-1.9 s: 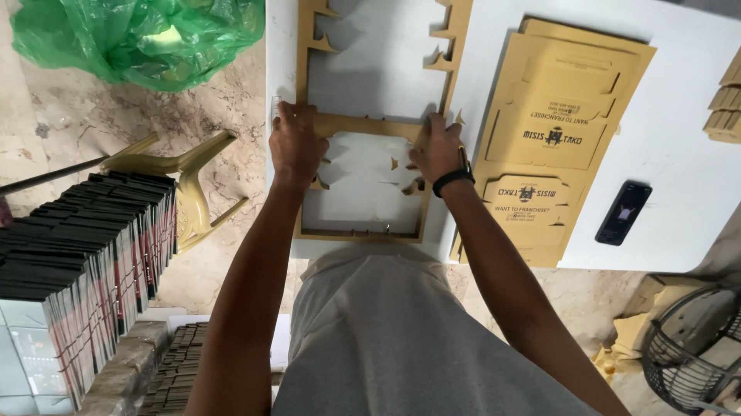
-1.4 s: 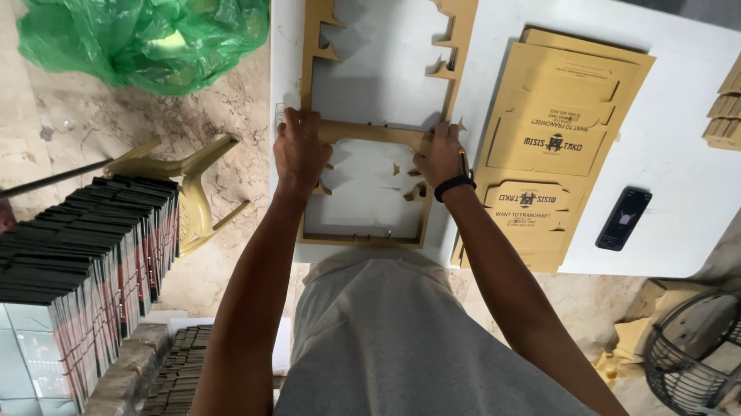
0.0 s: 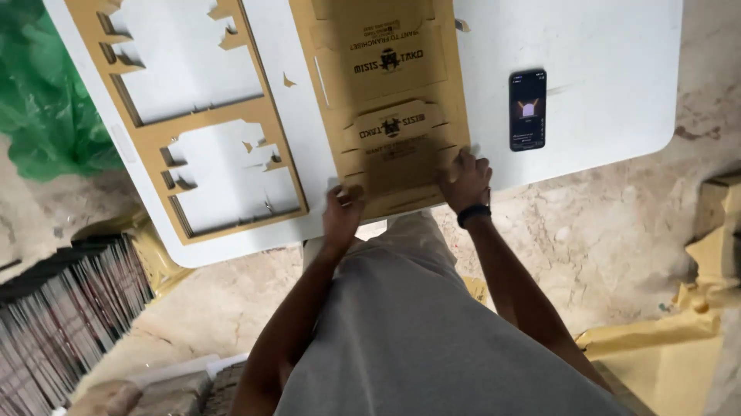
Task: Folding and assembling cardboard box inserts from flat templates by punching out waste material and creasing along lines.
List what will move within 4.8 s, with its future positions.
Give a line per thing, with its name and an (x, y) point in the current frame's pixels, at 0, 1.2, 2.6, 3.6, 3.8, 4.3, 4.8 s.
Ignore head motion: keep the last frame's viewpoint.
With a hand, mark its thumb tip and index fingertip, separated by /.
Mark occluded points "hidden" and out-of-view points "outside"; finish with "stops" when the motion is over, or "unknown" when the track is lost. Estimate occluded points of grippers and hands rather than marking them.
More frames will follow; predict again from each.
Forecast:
printed die-cut box blank: (396, 156) (442, 148) outside outside stops
cut-out cardboard waste frame: hidden hidden (393, 93) (385, 110) (391, 107) (385, 117) (379, 119)
printed die-cut box blank: hidden hidden (407, 148) (407, 148) (405, 156) (415, 161) (405, 167)
left hand: (363, 200)/(339, 188) (434, 182)/(419, 174) (370, 133)/(343, 119) (348, 169)/(341, 174) (350, 177)/(345, 175) (347, 190)/(348, 193) (349, 193)/(349, 194)
right hand: (437, 177)/(463, 154) (485, 157)/(493, 128) outside outside/(594, 16) (440, 129)/(438, 130) (361, 176)/(379, 191) (370, 198)/(386, 200)

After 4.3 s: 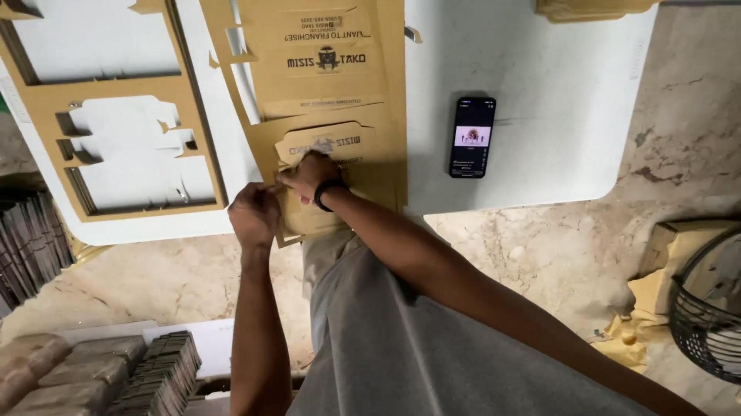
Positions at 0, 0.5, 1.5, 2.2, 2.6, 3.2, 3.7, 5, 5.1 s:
left hand: (269, 187)/(269, 191) (272, 190)/(271, 192) (258, 164)/(257, 174) (372, 186)/(369, 151) (374, 193)/(369, 159) (376, 192)/(374, 154) (377, 192)/(374, 158) (281, 221)/(292, 219) (277, 224)/(280, 224)
right hand: (277, 177)/(295, 196) (293, 200)/(310, 204) (285, 159)/(289, 180) (375, 152)/(391, 140) (370, 149)/(391, 136) (381, 162)/(383, 152) (387, 178)/(389, 161) (366, 191)/(372, 181) (365, 194)/(372, 184)

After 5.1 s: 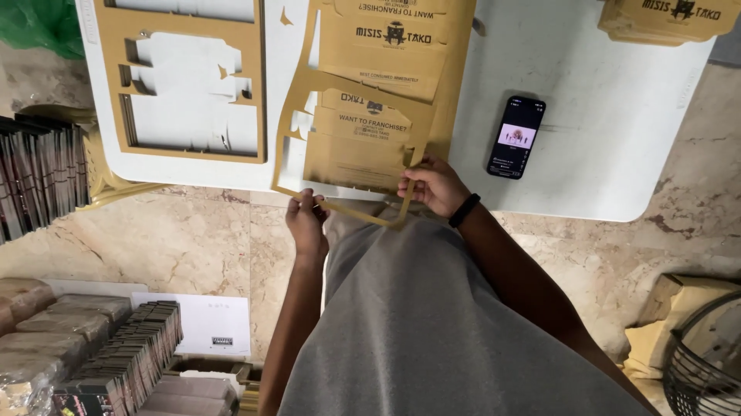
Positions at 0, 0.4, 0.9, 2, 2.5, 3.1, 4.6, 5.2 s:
cut-out cardboard waste frame: (365, 90) (364, 94) (350, 83) outside (157, 16) (178, 26) (183, 31) (175, 21)
printed die-cut box blank: (366, 141) (366, 141) (366, 141) (366, 141) (366, 141) (366, 141) (366, 141) (390, 148)
left hand: (308, 190)/(310, 191) (313, 192)/(312, 189) (207, 177)/(214, 172) outside (95, 37)/outside (142, 53)/(136, 20) (129, 46)/(110, 14) (123, 101)/(91, 61)
right hand: (403, 172)/(411, 164) (427, 116)/(433, 116) (378, 97)/(381, 59) outside (251, 47)/(261, 35) (235, 61)/(237, 19) (253, 58)/(254, 33) (388, 178)/(416, 198)

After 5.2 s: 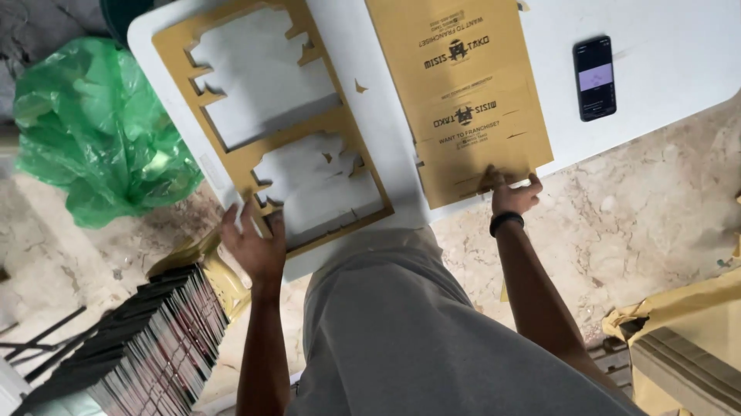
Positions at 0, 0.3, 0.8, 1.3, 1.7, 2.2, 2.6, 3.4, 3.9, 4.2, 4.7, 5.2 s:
printed die-cut box blank: (477, 146) (479, 143) (486, 162) (535, 156) (557, 155) (559, 169) (570, 165) outside outside outside outside outside
printed cardboard sheet with silver backing: hidden hidden hidden (464, 96) (464, 96) (464, 96) (464, 96) (464, 96) (464, 96) (464, 96) (464, 96) (448, 98)
left hand: (277, 220)/(250, 201) (304, 148)/(296, 118) (299, 142)/(298, 134) (301, 146)/(299, 128) (358, 159)/(360, 157) (364, 149)/(363, 155) (391, 159)/(402, 154) (462, 188)/(449, 186) (456, 194)/(441, 189) (453, 196)/(437, 191) (451, 182)/(436, 185) (446, 182)/(428, 184)
right hand: (495, 171)/(529, 175) (489, 173)/(532, 177) (508, 191)/(515, 191) (562, 188)/(571, 185) (582, 192)/(590, 190) (585, 208)/(593, 207) (599, 204)/(606, 202) outside outside outside outside (538, 159)/(533, 143)

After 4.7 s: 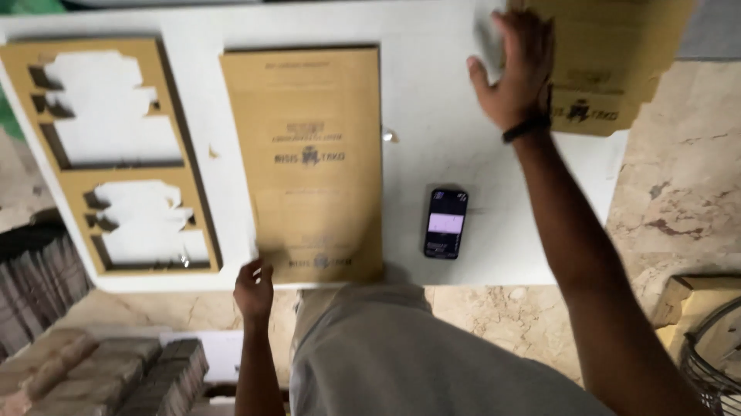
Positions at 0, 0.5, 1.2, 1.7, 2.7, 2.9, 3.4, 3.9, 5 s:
printed cardboard sheet with silver backing: (310, 183) (313, 180) (310, 189) (306, 198) (302, 194) (298, 165) (308, 168) (308, 178) (313, 203)
left hand: (267, 266)/(260, 260) (264, 264)/(258, 255) (249, 280)/(248, 263) (267, 329)/(245, 270) (218, 220)/(207, 229) (242, 206)/(234, 185) (240, 166)/(242, 180) (239, 192)/(246, 199) (276, 301)/(253, 262)
right hand: (473, 59)/(494, 19) (362, 273)/(367, 256) (369, 271)/(387, 253) (353, 307)/(376, 265) (373, 210)/(383, 201) (363, 169)/(368, 184) (368, 177)/(373, 168) (372, 193)/(373, 190) (351, 303)/(373, 263)

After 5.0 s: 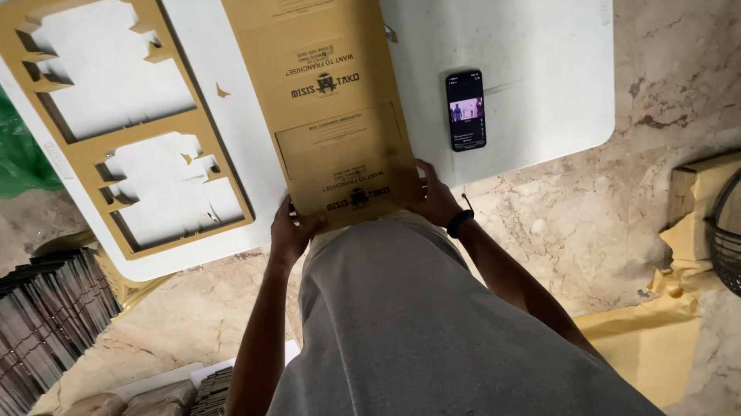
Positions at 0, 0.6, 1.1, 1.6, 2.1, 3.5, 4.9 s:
left hand: (329, 216)/(293, 193) (322, 235)/(293, 194) (308, 190)/(308, 192) (309, 194)/(307, 202) (295, 189)/(290, 190) (317, 201)/(311, 208) (318, 197)/(303, 190)
right hand: (403, 205)/(413, 161) (413, 203)/(403, 170) (334, 175)/(342, 183) (294, 170)/(306, 181) (289, 199)/(312, 206) (319, 201)/(333, 209) (333, 191)/(340, 199)

